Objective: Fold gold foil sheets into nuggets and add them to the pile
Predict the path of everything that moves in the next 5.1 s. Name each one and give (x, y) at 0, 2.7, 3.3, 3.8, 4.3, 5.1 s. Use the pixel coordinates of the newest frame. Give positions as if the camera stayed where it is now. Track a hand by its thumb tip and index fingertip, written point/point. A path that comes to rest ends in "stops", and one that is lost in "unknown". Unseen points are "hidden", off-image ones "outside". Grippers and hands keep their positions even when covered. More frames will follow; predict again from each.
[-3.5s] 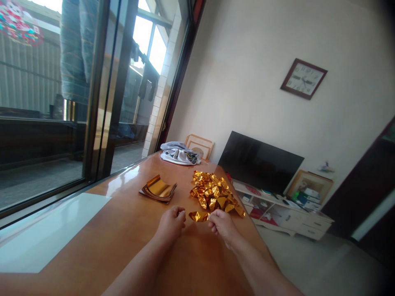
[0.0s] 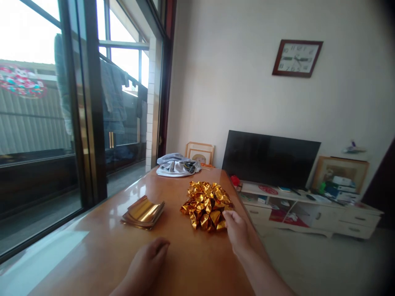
left hand: (170, 244)/(171, 250) (168, 245)/(170, 251) (168, 241)/(168, 244) (168, 241)/(168, 245) (165, 241)/(165, 242) (149, 220)/(151, 220)
right hand: (225, 211)/(224, 217) (232, 201)/(231, 204) (222, 232)/(222, 244) (206, 248)/(215, 261) stops

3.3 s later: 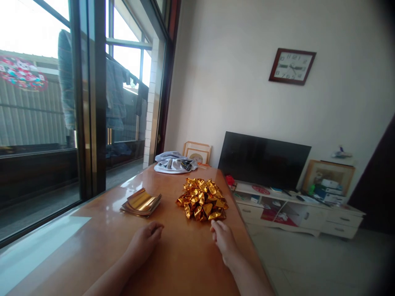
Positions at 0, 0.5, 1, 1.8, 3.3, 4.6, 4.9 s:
gold foil sheet with white back: (142, 200) (142, 200) (142, 200) (142, 199) (143, 199) (158, 200) (182, 225)
left hand: (163, 227)/(164, 231) (164, 228)/(164, 232) (161, 228)/(161, 230) (147, 210)/(149, 211) (143, 209)/(147, 211) (149, 201)/(149, 203) (166, 214)/(166, 217)
right hand: (213, 221)/(213, 232) (198, 235)/(206, 247) (199, 237)/(207, 247) (199, 238)/(207, 248) (200, 238)/(207, 248) (200, 236)/(205, 246) (203, 226)/(198, 225)

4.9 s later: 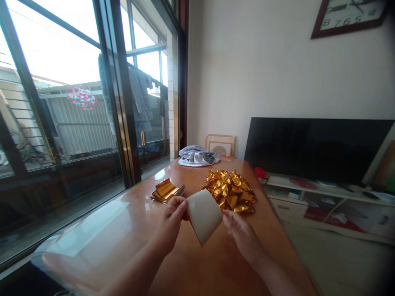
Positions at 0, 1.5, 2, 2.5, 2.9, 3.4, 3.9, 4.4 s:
gold foil sheet with white back: (203, 215) (211, 232) (212, 231) (212, 232) (213, 230) (210, 223) (210, 227) (210, 227)
left hand: (186, 202)/(187, 206) (213, 253)/(206, 241) unknown
right hand: (226, 217)/(220, 216) (218, 237)/(211, 223) (221, 235)/(214, 223) (223, 231)/(217, 223) (223, 229)/(219, 224) (228, 228)/(225, 224) (223, 248)/(222, 253) (223, 242)/(226, 249)

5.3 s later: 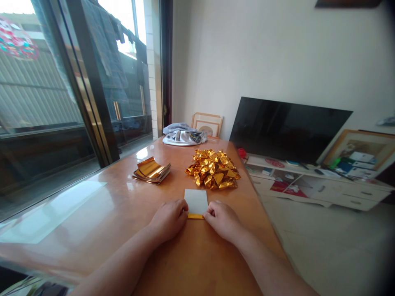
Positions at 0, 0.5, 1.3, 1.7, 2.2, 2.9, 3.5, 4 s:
left hand: (184, 212)/(186, 214) (183, 215)/(184, 211) (192, 220)/(197, 225) (193, 225)/(199, 225) (193, 224)/(200, 225) (181, 219)/(182, 228) (176, 212)/(178, 217) (178, 217)/(185, 219)
right hand: (207, 214)/(210, 217) (207, 213)/(210, 217) (207, 214)/(210, 216) (211, 215)/(211, 213) (217, 234)/(204, 219) (220, 234)/(208, 220) (211, 221)/(209, 224) (207, 220)/(205, 215)

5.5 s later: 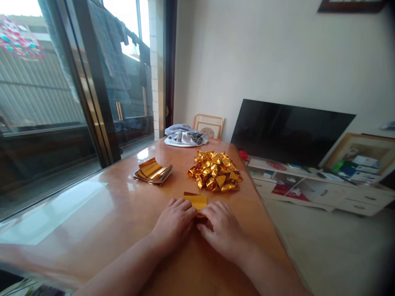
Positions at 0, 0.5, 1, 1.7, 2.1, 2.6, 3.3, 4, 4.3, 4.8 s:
left hand: (195, 219)/(197, 222) (184, 222)/(189, 225) (184, 217)/(186, 219) (184, 219)/(190, 216) (193, 225)/(200, 229) (196, 229)/(197, 229) (208, 240)/(206, 223) (199, 249)/(190, 222) (197, 244)/(186, 221) (183, 227)/(180, 226)
right hand: (203, 223)/(202, 219) (207, 222)/(203, 227) (207, 218)/(207, 221) (209, 222)/(208, 223) (209, 221)/(209, 224) (205, 231)/(200, 218) (207, 239)/(205, 222) (205, 240)/(205, 220) (205, 237)/(205, 222) (205, 220)/(207, 224)

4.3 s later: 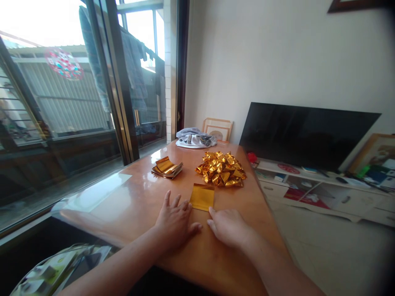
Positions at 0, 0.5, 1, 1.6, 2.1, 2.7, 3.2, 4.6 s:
left hand: (203, 224)/(194, 208) (191, 210)/(188, 211) (200, 197)/(196, 200) (202, 201)/(202, 198) (196, 205)/(198, 206) (202, 213)/(201, 216) (196, 205)/(195, 209) (202, 216)/(208, 215)
right hand: (210, 221)/(210, 210) (210, 207)/(212, 212) (212, 200)/(212, 204) (204, 205)/(204, 207) unknown

